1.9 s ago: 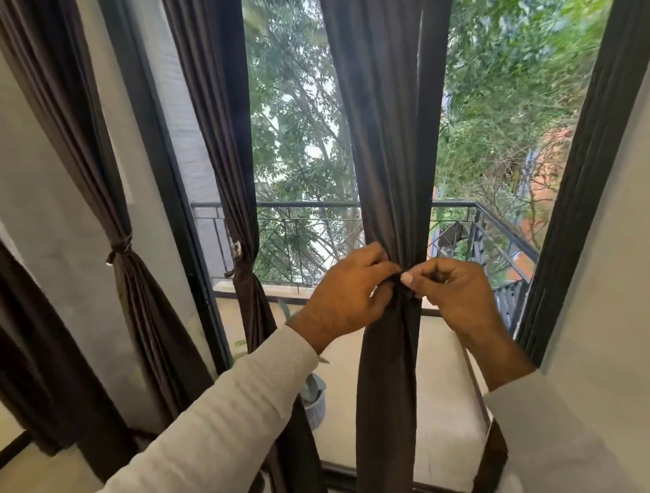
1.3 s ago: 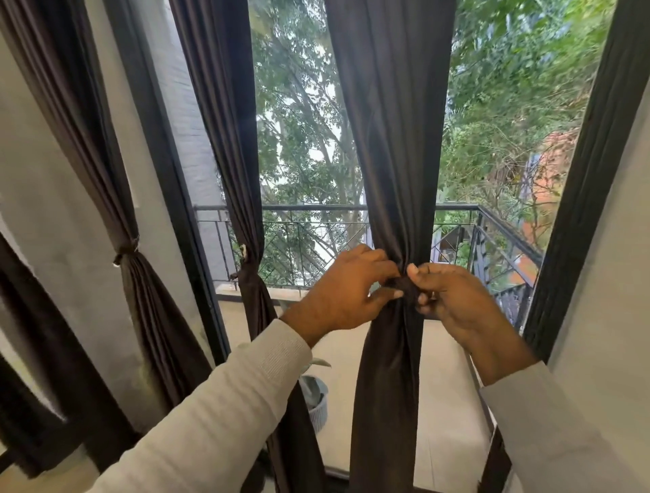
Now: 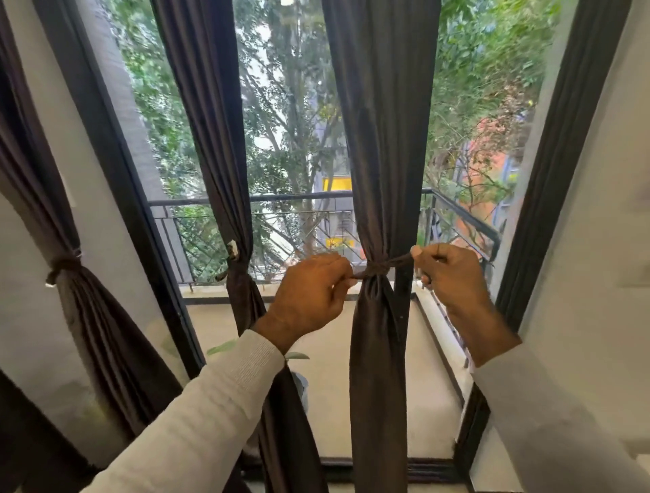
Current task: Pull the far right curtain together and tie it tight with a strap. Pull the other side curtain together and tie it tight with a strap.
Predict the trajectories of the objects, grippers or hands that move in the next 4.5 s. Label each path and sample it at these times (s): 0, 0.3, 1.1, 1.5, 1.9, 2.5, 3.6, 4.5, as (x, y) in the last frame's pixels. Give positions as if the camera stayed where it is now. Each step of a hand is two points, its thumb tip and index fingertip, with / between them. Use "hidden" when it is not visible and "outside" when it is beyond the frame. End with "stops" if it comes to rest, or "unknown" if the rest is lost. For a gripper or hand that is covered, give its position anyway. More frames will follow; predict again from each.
dark brown curtain: (382, 236) (381, 243) (365, 259) (365, 259) hidden hidden hidden hidden
dark brown fabric strap: (380, 267) (383, 269) (372, 247) hidden hidden hidden hidden hidden
left hand: (350, 276)/(345, 280) (352, 298)/(351, 297) (450, 420)/(437, 421) outside outside outside outside outside
right hand: (415, 245)/(413, 261) (398, 252)/(396, 266) (486, 429)/(493, 442) outside outside outside outside outside

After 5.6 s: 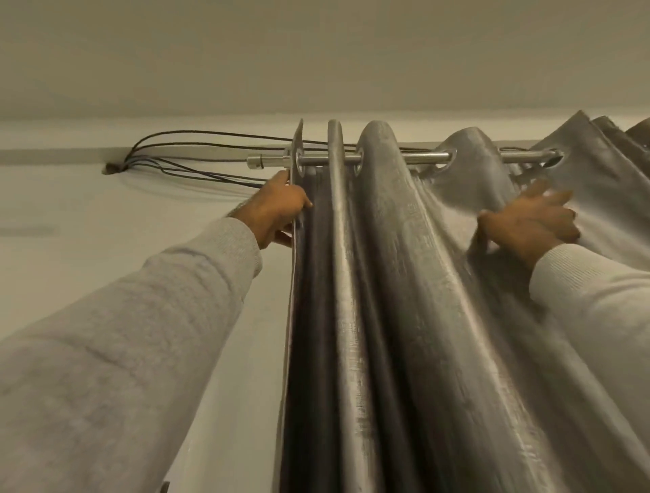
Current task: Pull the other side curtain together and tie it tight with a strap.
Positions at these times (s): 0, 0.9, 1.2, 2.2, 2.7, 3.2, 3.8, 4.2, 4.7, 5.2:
silver-grey curtain: (416, 315) (392, 315) (377, 316) (380, 302) (383, 327) (388, 374) (394, 477) outside outside outside
left hand: (306, 202)/(307, 186) (338, 215)/(345, 210) (351, 190)/(350, 204) (309, 140)/(345, 166) unknown
right hand: (482, 218)/(539, 197) (413, 233)/(408, 216) (394, 225)/(384, 216) unknown

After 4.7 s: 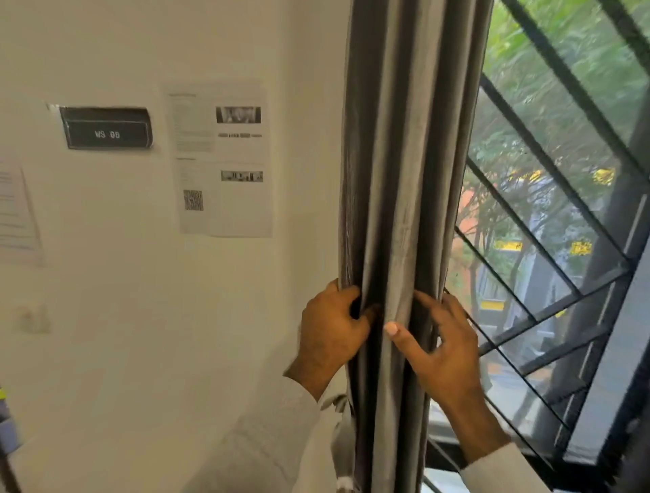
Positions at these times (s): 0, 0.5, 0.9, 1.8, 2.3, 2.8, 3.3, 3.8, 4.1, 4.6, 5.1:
silver-grey curtain: (396, 249) (386, 296) (406, 329) (410, 357) (412, 344) (406, 343) (410, 342) (417, 350) (404, 350) (401, 350) (385, 343)
left hand: (376, 306)/(364, 308) (344, 371)/(343, 369) (353, 411)/(350, 382) (365, 439)/(359, 416) (374, 420)/(371, 432) (376, 414)/(368, 423) (373, 412)/(365, 418) (374, 404)/(369, 406) (386, 410)/(377, 418) (389, 408)/(381, 419) (386, 402)/(369, 418)
right hand: (392, 323)/(410, 293) (401, 384)/(416, 374) (379, 449)/(388, 426) (370, 473)/(366, 447) (442, 436)/(456, 415) (405, 464)/(406, 444) (377, 457)/(376, 433) (433, 440)/(457, 417) (417, 447)/(413, 434) (412, 441)/(408, 433) (400, 451)/(389, 431)

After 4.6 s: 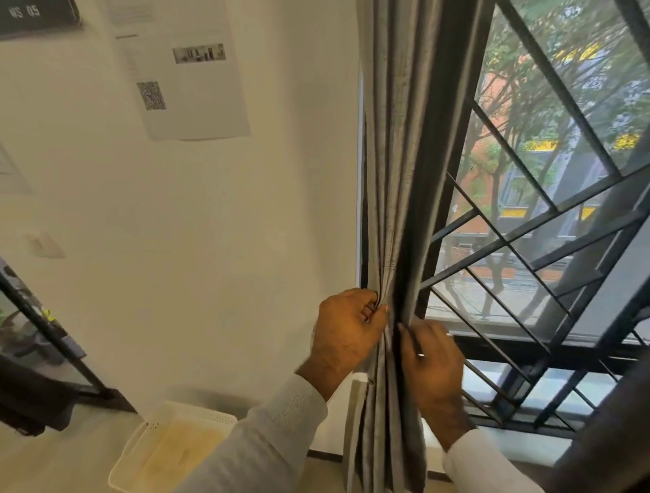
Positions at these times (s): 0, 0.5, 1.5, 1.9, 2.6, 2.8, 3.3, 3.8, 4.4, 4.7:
silver-grey curtain: (398, 249) (382, 243) (390, 259) (386, 261) (399, 268) (398, 268) (388, 264) (381, 260) (387, 258) (381, 253)
left hand: (383, 304)/(376, 314) (380, 299)/(363, 314) (392, 314)/(373, 317) (382, 306)/(369, 318) (369, 300)/(358, 312) (369, 298)/(357, 306) (375, 309)/(367, 319) (378, 309)/(365, 317) (379, 308)/(367, 310) (377, 314)/(365, 308)
right hand: (407, 332)/(404, 326) (396, 341)/(386, 325) (385, 363)/(380, 327) (393, 295)/(395, 268) (423, 316)/(432, 325) (417, 332)/(424, 336) (389, 340)/(384, 334) (408, 335)/(401, 321) (395, 329)/(399, 323) (403, 314)/(414, 284)

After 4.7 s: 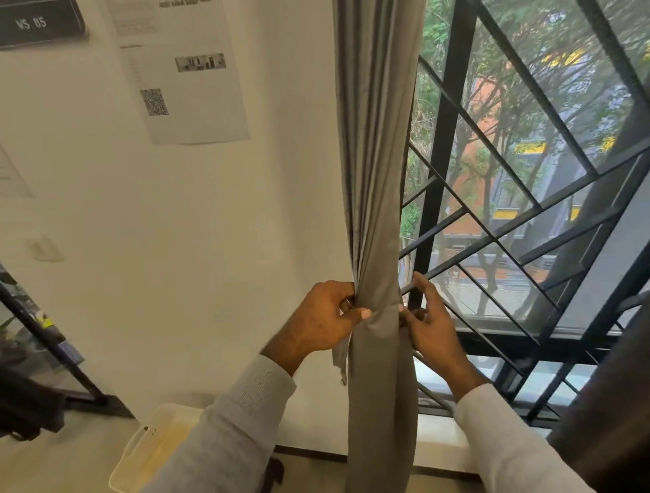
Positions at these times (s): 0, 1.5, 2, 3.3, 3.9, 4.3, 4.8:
silver-grey curtain: (376, 249) (386, 254) (386, 254) (394, 248) (378, 248) (387, 254) (378, 245)
grey fabric strap with white ends: (341, 361) (370, 334) (367, 345) (386, 332) (383, 329) (403, 333) (395, 325)
left hand: (372, 305)/(362, 301) (378, 314)/(373, 293) (387, 314)/(377, 283) (388, 334)/(382, 312) (381, 322)/(380, 293) (393, 338)/(398, 316) (376, 309)/(383, 309)
right hand: (397, 307)/(408, 278) (391, 329)/(385, 323) (396, 329)/(386, 327) (385, 342)/(392, 323) (395, 337)/(393, 328) (403, 339)/(401, 333) (411, 341)/(389, 318)

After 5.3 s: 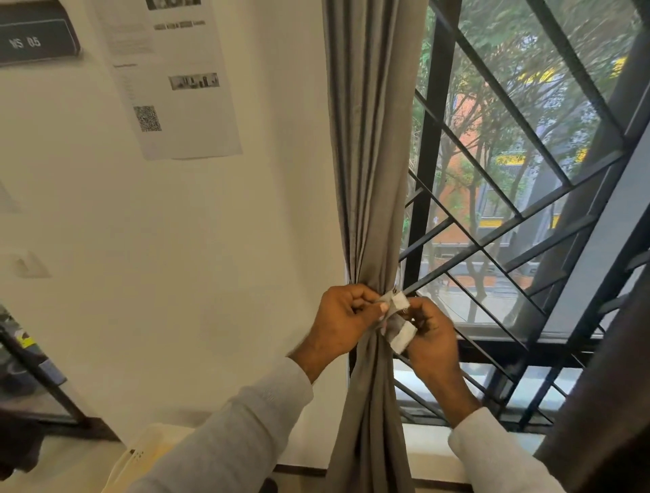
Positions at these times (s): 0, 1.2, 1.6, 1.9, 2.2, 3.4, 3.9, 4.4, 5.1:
silver-grey curtain: (373, 249) (378, 249) (381, 245) (380, 240) (378, 241) (385, 251) (390, 257) (380, 257) (368, 253)
grey fabric strap with white ends: (396, 318) (389, 299) (385, 297) (383, 293) (383, 291) (391, 302) (397, 309) (391, 308) (380, 305)
left hand: (382, 302)/(381, 303) (378, 289)/(384, 293) (371, 278)/(371, 283) (376, 270)/(373, 271) (375, 271)/(372, 273) (387, 303)/(381, 286) (393, 325)/(390, 306) (377, 330)/(382, 322) (372, 332)/(366, 331)
right hand: (388, 321)/(391, 309) (397, 307)/(405, 291) (404, 301)/(398, 298) (399, 298)/(391, 295) (388, 312)/(394, 304) (400, 288)/(400, 286) (409, 294)/(405, 292) (405, 291)/(399, 288) (387, 275)/(390, 275)

